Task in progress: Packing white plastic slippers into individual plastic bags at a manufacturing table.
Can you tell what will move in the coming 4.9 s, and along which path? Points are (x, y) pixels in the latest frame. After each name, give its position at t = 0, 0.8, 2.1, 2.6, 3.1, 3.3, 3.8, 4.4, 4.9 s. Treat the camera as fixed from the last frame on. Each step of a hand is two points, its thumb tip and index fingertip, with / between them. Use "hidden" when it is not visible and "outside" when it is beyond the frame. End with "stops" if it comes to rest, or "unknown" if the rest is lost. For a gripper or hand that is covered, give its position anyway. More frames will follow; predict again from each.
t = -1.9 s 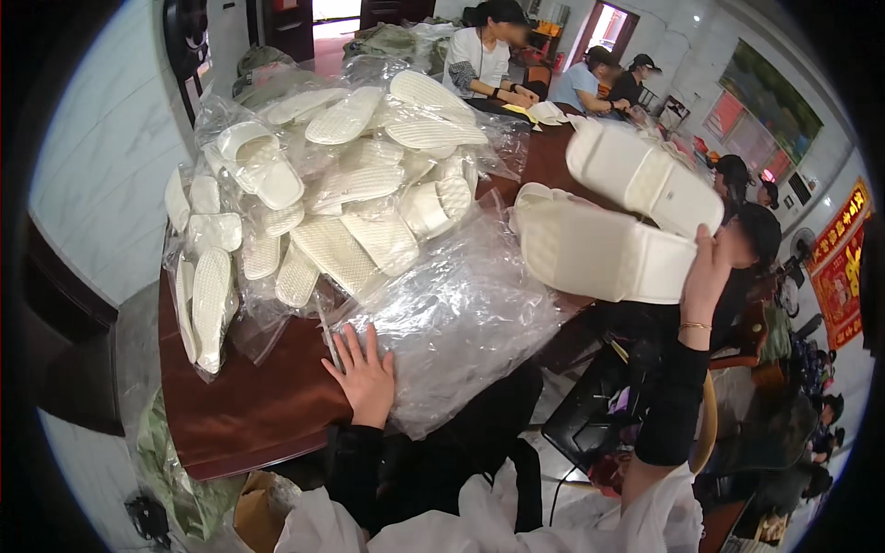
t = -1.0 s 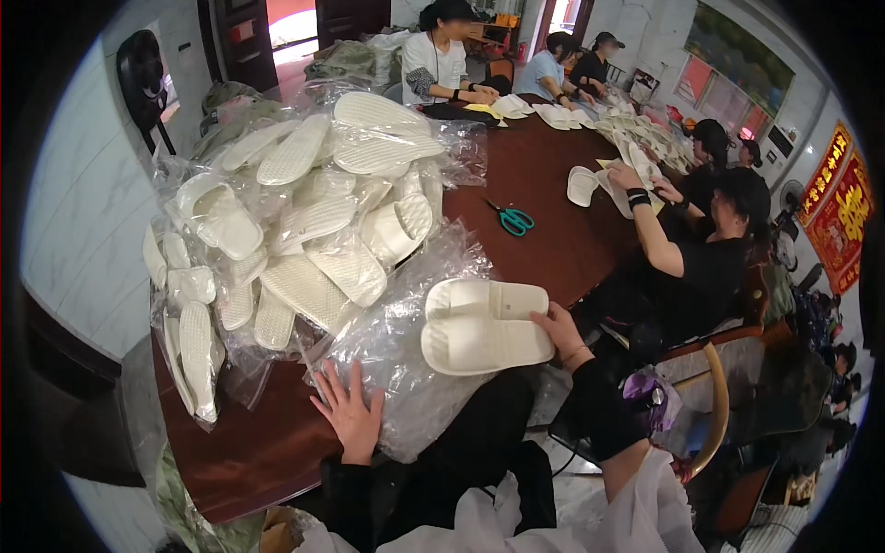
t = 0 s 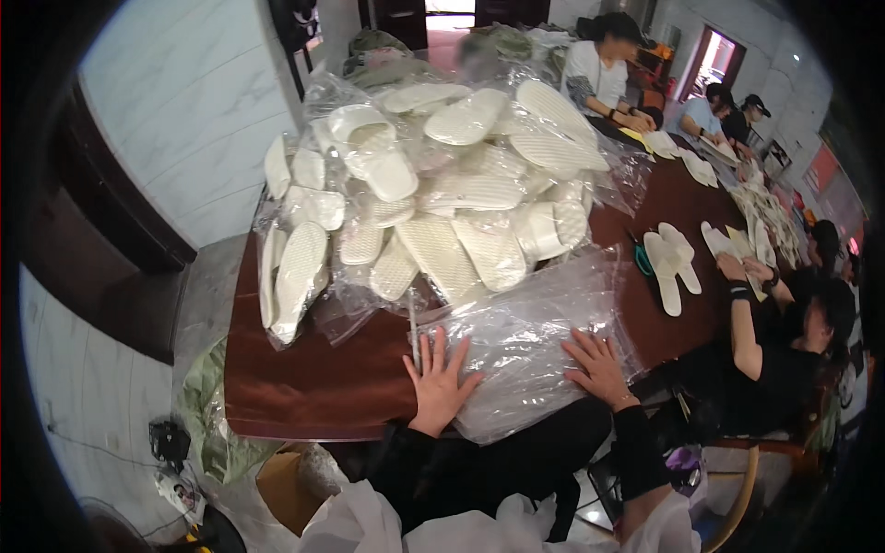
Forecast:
pair of white slippers: (293, 279) (285, 265) (501, 396) (506, 396) (503, 397) (509, 394) (522, 371) (569, 335) (685, 312)
clear plastic bag: (293, 286) (285, 268) (532, 405) (535, 402) (532, 404) (533, 400) (535, 390) (531, 367) (539, 348)
left hand: (475, 373)/(461, 339) (264, 284)/(270, 280) (438, 373)/(438, 353) (439, 373)/(439, 355) (442, 376)/(439, 356) (439, 374)/(435, 350) (442, 372)/(436, 351) (459, 377)/(444, 343) (498, 392)/(481, 350)

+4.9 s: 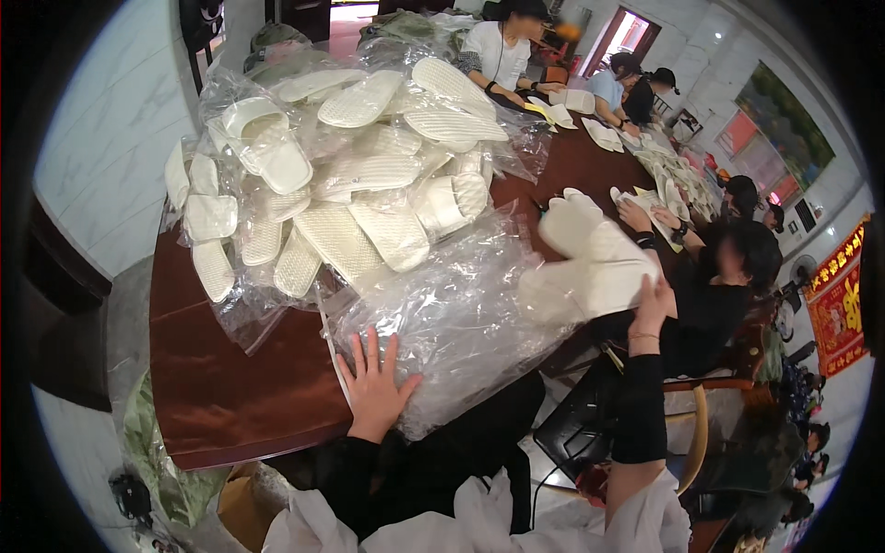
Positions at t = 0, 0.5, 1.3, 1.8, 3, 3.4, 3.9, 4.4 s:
pair of white slippers: (595, 270) (460, 323) (605, 217) stops
pair of white slippers: (265, 142) (265, 142) (265, 142) (265, 142) (428, 354) (427, 359) (431, 364) (432, 368)
clear plastic bag: (449, 325) (427, 338) (436, 318) (435, 335) (486, 312) stops
clear plastic bag: (260, 137) (260, 137) (260, 137) (260, 137) (450, 348) (440, 357) stops
left hand: (419, 377)/(392, 338) (404, 379)/(386, 341) (412, 380)/(386, 342) (343, 348)/(342, 337) (495, 340)/(499, 327) (352, 337)/(336, 321) (384, 352)/(380, 336) (388, 361)/(387, 342)
right hand: (644, 274)/(649, 267) (551, 289)/(553, 276) (523, 283)/(541, 243) (464, 362)/(450, 324) (477, 333)/(464, 313) (462, 350)/(459, 321) stops

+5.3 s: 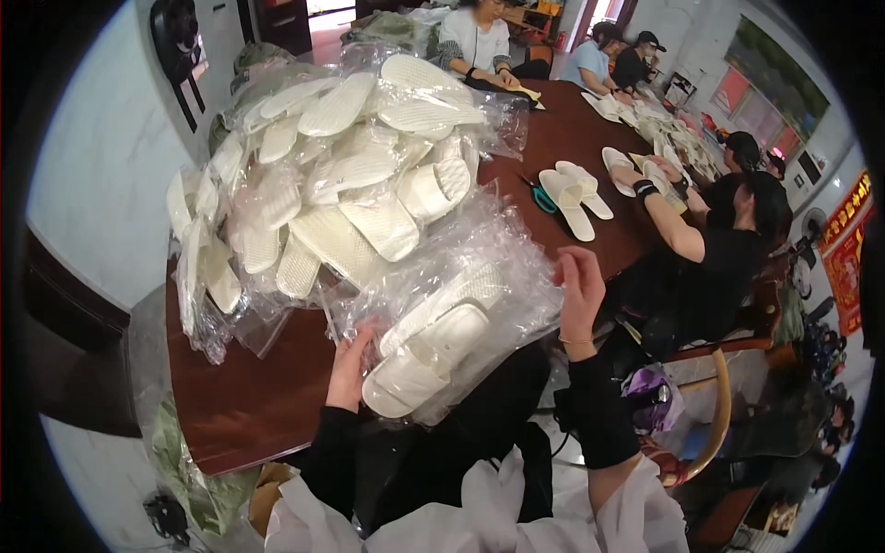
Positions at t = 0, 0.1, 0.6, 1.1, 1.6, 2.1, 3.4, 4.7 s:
pair of white slippers: (431, 346) (429, 342) (446, 338) (456, 354) (448, 345) (461, 320) (414, 333) (496, 293)
clear plastic bag: (456, 332) (444, 339) (447, 347) (450, 351) (456, 351) (453, 345) (466, 319) (441, 305)
left hand: (363, 328)/(372, 319) (365, 327)/(375, 318) (376, 333)/(379, 321) (375, 330)/(381, 320) (390, 336)/(383, 318) (370, 328)/(373, 319) (397, 348)/(383, 318) (430, 386)/(405, 335)
right hand: (551, 265)/(552, 253) (518, 275)/(515, 273) (506, 311)/(497, 290) (518, 306)/(510, 287) (496, 312)/(499, 305) (528, 309)/(533, 292) (504, 317)/(507, 291) (541, 302)/(548, 298)

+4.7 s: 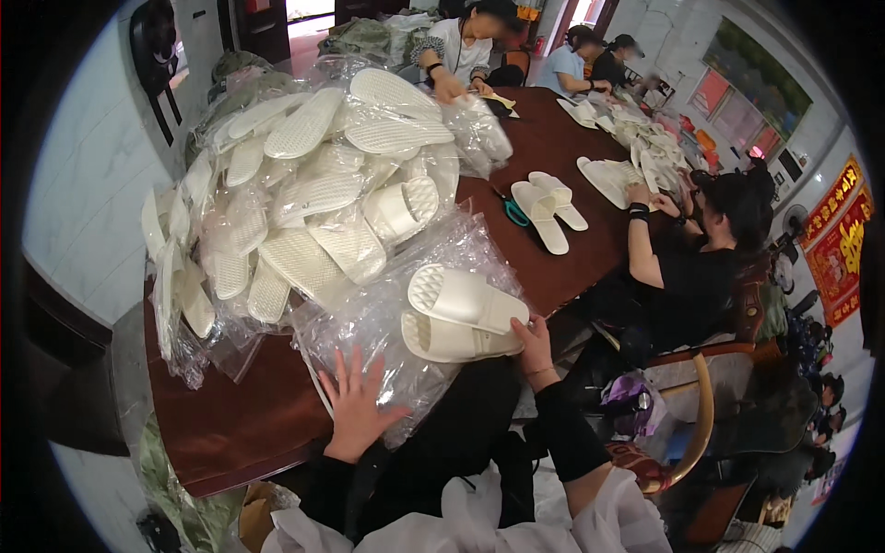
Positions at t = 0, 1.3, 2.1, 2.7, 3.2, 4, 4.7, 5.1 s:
pair of white slippers: (465, 315) (571, 213) stops
pair of white slippers: (182, 294) (184, 289) (304, 416) (560, 297) (550, 320) (545, 303) (419, 345) (419, 347)
clear plastic bag: (408, 332) (405, 302) (405, 302) (405, 302) (405, 302) (392, 316) hidden hidden
clear plastic bag: (182, 308) (183, 296) (259, 420) (599, 262) (590, 285) (582, 275) (434, 332) (433, 337)
left hand: (403, 407)/(375, 356) (206, 339)/(173, 317) (201, 381)/(233, 349) (429, 435)/(416, 362) (384, 413)/(392, 406) (349, 331)/(354, 335) (338, 355)/(326, 337) (365, 345)/(354, 330)
right hand: (513, 318)/(520, 313) (469, 335)/(460, 313) (316, 409)/(280, 357) (619, 272)/(624, 245) (626, 298)/(619, 281) (623, 286)/(600, 265) (533, 301)/(535, 292) (510, 283)/(518, 278)

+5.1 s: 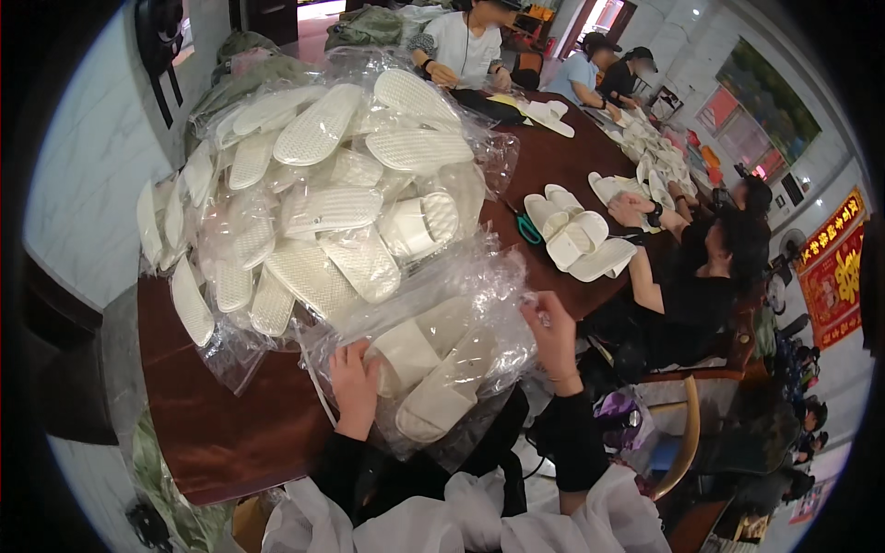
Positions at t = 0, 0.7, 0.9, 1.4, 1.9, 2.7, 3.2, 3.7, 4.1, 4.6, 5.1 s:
pair of white slippers: (431, 366) (412, 362) (411, 362) (418, 366) (421, 372) (455, 340) (555, 304) (422, 382) (536, 315) (528, 203) (528, 203)
clear plastic bag: (445, 357) (445, 352) (442, 352) (442, 356) (444, 359) (440, 348) (437, 340) (455, 314) (452, 324) (447, 338) (426, 352)
left hand: (375, 361)/(364, 345) (339, 336)/(338, 334) (337, 337)/(337, 335) (341, 338)/(342, 335) (344, 338)/(345, 335) (323, 342)/(308, 322) (403, 385)/(371, 346) (397, 388)/(370, 350) unknown
right hand: (527, 309)/(535, 304) (571, 313)/(562, 308) (494, 332)/(483, 330) (464, 361)/(465, 342) (462, 356)/(461, 333) (500, 320)/(510, 304) (597, 299)/(605, 294) (493, 342)/(498, 320) (587, 299)/(591, 297) (491, 347)/(491, 314) (453, 375)/(441, 361)

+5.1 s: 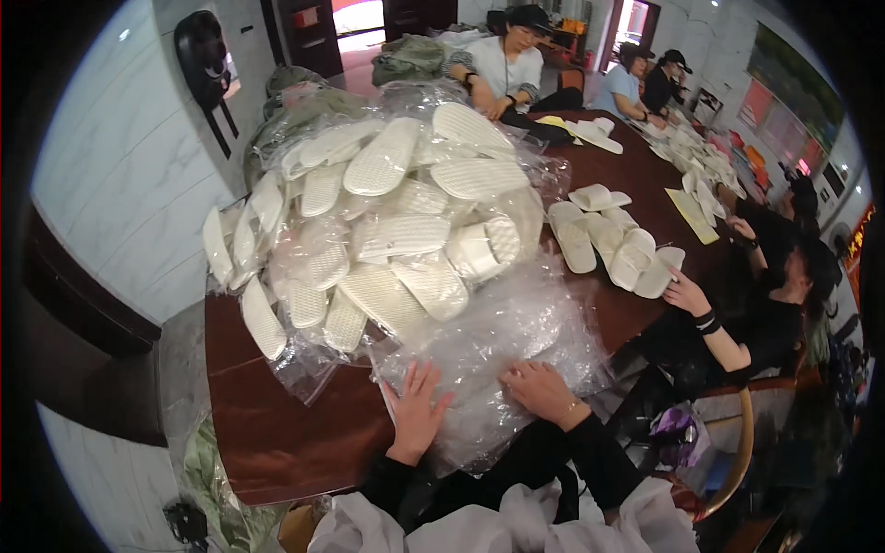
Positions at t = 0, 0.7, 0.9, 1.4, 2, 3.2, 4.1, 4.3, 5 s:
pair of white slippers: (326, 312) (326, 320) (278, 357) (462, 377) (491, 354) (486, 363) (498, 356) (502, 387) (610, 303)
clear plastic bag: (324, 306) (321, 307) (274, 347) (457, 384) (486, 371) (491, 370) (501, 368) (509, 386) (505, 365)
left hand: (449, 397)/(432, 369) (289, 314)/(287, 301) (205, 349)/(210, 339) (417, 396)/(428, 384) (455, 399)/(442, 369) (434, 396)/(439, 385) (442, 398)/(450, 382) (426, 389)/(427, 369) (460, 401)/(429, 364)
right hand: (516, 389)/(505, 376) (520, 387)/(509, 369) (512, 391)/(503, 375) (500, 392)/(499, 358) (531, 323)/(509, 294) (546, 335)/(549, 315) (544, 333)/(547, 320) (552, 336)/(553, 332) (649, 288)/(653, 287)

